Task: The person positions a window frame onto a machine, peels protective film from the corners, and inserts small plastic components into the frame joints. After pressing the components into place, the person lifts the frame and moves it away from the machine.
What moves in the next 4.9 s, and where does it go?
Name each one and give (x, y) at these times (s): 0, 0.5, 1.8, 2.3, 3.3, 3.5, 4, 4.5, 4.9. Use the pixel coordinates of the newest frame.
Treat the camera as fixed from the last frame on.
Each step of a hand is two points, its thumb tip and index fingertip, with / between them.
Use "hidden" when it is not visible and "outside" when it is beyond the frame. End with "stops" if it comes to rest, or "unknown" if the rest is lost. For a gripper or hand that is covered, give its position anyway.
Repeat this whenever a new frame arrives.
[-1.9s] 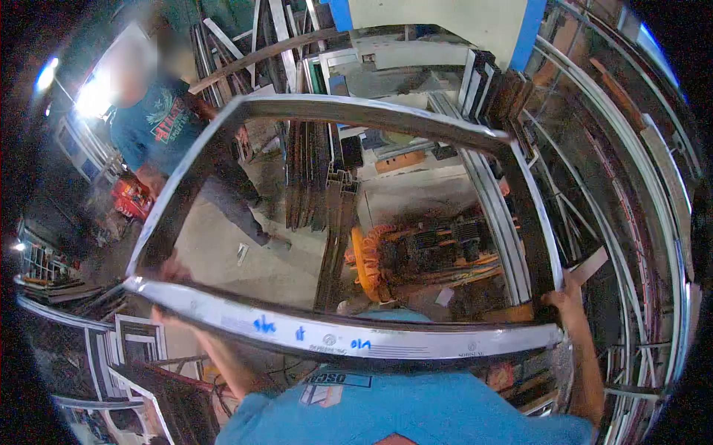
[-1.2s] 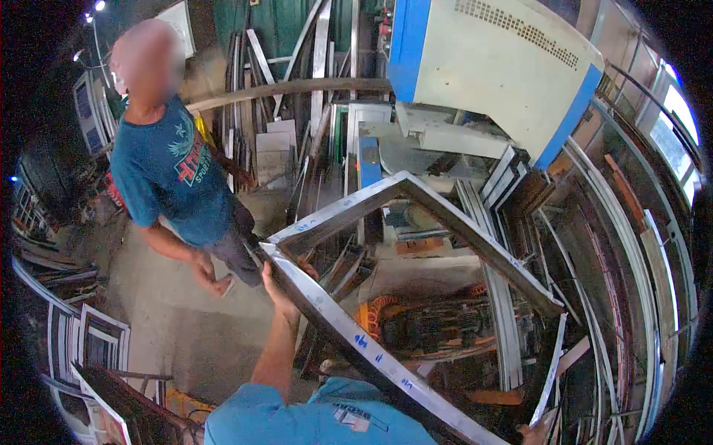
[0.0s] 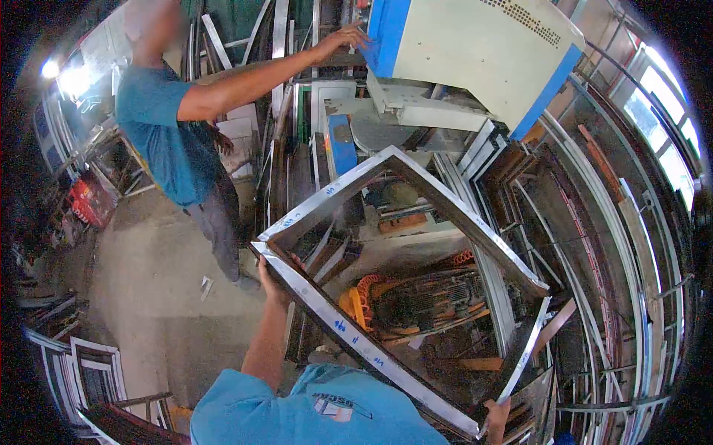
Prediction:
dark window frame with white protective film: (403, 284) (403, 284) (411, 291) (410, 294) (366, 271) (369, 270) (386, 268) (392, 270) (393, 269)
left hand: (260, 256)/(286, 251) (260, 255)/(285, 250) (298, 268)/(312, 266) (352, 362)/(370, 366) (291, 330)/(304, 333) (284, 327)/(299, 329) (284, 321)/(300, 324) (293, 320)/(308, 322) (285, 321)/(298, 320)
right hand: (489, 403)/(501, 393) (485, 403)/(500, 394) (443, 394)/(450, 398) (429, 379)/(438, 387) (437, 329)/(438, 321) (439, 265)/(461, 253) (453, 248)/(462, 238) (464, 245)/(474, 236) (465, 248)/(473, 239)

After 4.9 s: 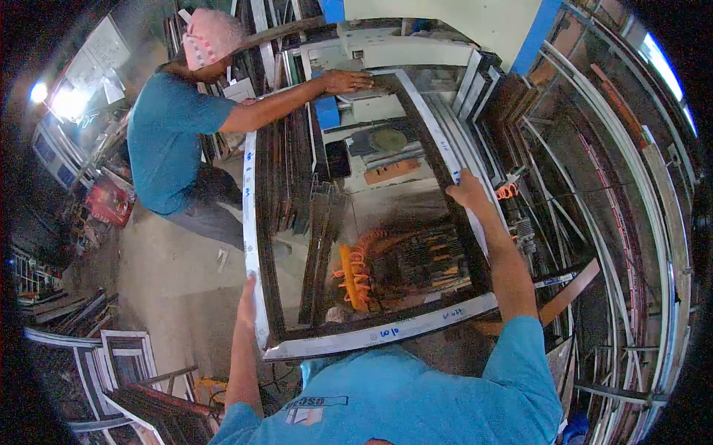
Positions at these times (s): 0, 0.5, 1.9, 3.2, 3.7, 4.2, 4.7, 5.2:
dark window frame with white protective film: (362, 214) (359, 213) (358, 208) (365, 186) (361, 188) (354, 185) (355, 174) (368, 174)
left hand: (251, 275)/(269, 275) (247, 277)/(264, 277) (263, 278)/(276, 276) (274, 256)/(287, 260) (273, 259)/(286, 266) (275, 260)/(283, 266) (274, 265)/(283, 273) (278, 246)/(291, 250)
right hand: (453, 188)/(464, 178) (449, 189)/(463, 178) (459, 183)/(473, 173) (453, 167)/(469, 150) (452, 167)/(469, 150) (453, 168)/(468, 156) (440, 129)/(456, 131) (443, 131)/(455, 131)

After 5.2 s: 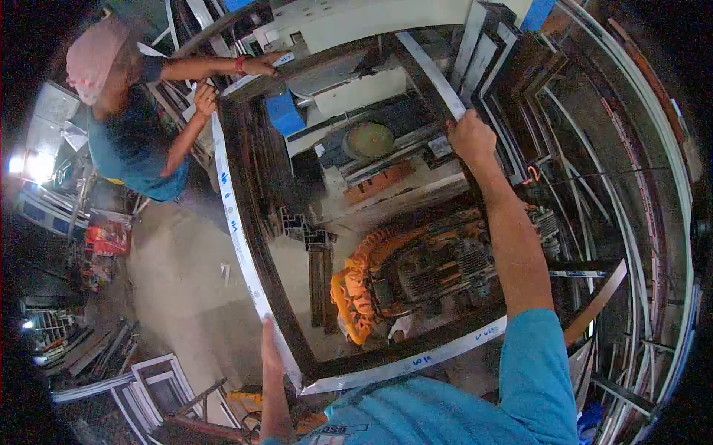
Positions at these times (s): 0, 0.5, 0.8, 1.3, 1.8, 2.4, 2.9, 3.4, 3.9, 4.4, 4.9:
dark window frame with white protective film: (356, 209) (351, 206) (347, 210) (350, 205) (358, 201) (372, 205) (370, 208) (377, 209) (376, 212) (373, 214) (332, 214)
left hand: (265, 319)/(282, 313) (265, 318)/(282, 314) (265, 320)/(281, 318) (267, 318)/(279, 316) (264, 317)/(282, 314) (262, 315)/(278, 311) (259, 313)/(280, 309) (260, 313)/(279, 309) (260, 313)/(277, 309) (262, 310)/(282, 310) (241, 268)/(265, 258)

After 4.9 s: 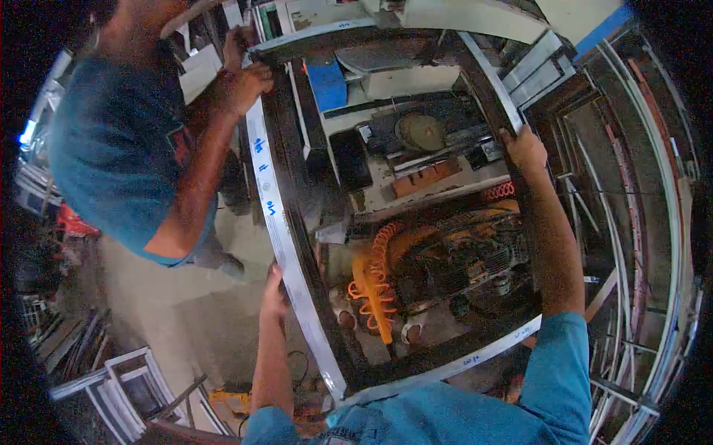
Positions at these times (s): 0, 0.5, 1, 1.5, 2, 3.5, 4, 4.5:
dark window frame with white protective film: (396, 206) (382, 200) (385, 196) (386, 195) (379, 206) (393, 207) (390, 197) (389, 201)
left hand: (273, 264)/(297, 251) (263, 225)/(293, 216) (263, 225)/(292, 212) (267, 221)/(300, 216) (260, 241)/(295, 232) (259, 227)/(295, 222) stops
right hand: (504, 131)/(523, 137) (499, 131)/(522, 138) (500, 131)/(523, 137) (499, 131)/(523, 137) (498, 144)/(523, 151) (502, 141)/(523, 146) (501, 135)/(523, 142) (480, 121)/(496, 93)

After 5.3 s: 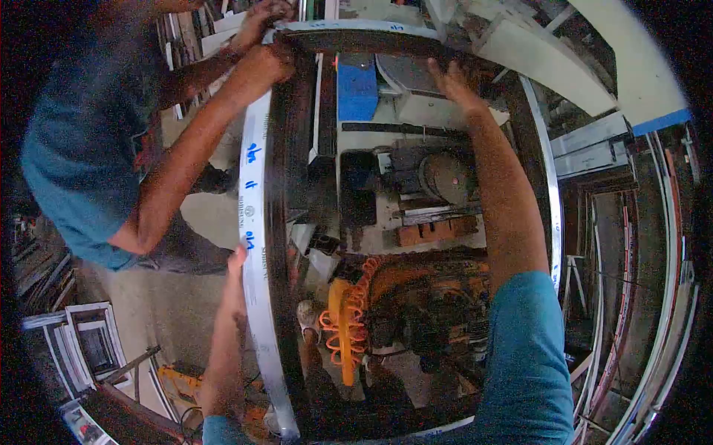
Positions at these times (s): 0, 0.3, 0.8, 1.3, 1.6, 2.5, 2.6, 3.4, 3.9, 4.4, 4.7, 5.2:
dark window frame with white protective film: (396, 231) (401, 231) (400, 224) (410, 228) (424, 238) (498, 295) (506, 297) (491, 252) (484, 246) (471, 246) stops
left hand: (230, 242)/(280, 239) (232, 241)/(280, 238) (237, 242)/(278, 239) (250, 276)/(256, 261) (270, 335)/(268, 324) (484, 296)/(476, 259) (551, 264)/(550, 224) (563, 229)/(555, 191) (568, 232)/(559, 179) (574, 233)/(558, 182) (574, 234)/(554, 180) (570, 234)/(551, 180)

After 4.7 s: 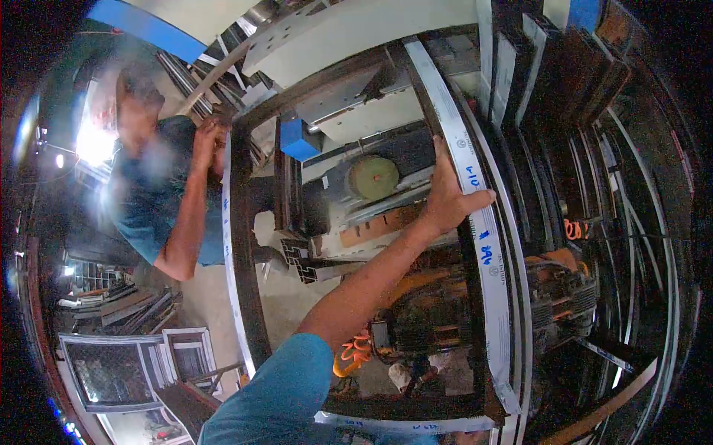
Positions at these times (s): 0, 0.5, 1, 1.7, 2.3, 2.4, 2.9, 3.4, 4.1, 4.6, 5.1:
dark window frame with white protective film: (365, 245) (365, 245) (358, 247) (366, 245) (366, 250) (366, 252) (367, 258) (358, 281) (335, 282) (285, 303) (280, 290)
left hand: (492, 194)/(447, 137) (492, 195)/(449, 139) (492, 195)/(443, 137) (491, 191)/(450, 133) (493, 193)/(458, 137) (494, 193)/(458, 135) (493, 191)/(453, 137) (492, 192)/(466, 149) (315, 375)/(313, 347) (254, 389)/(268, 373) (240, 403)/(263, 397)
right hand: (461, 396)/(486, 384) (462, 395)/(486, 383) (461, 393)/(484, 380) (460, 404)/(483, 391) (459, 417)/(481, 405) (459, 416)/(482, 404) (456, 424)/(478, 412) (460, 415)/(484, 395) (474, 420)/(476, 399) (498, 408)/(539, 399) (489, 378)/(531, 369)

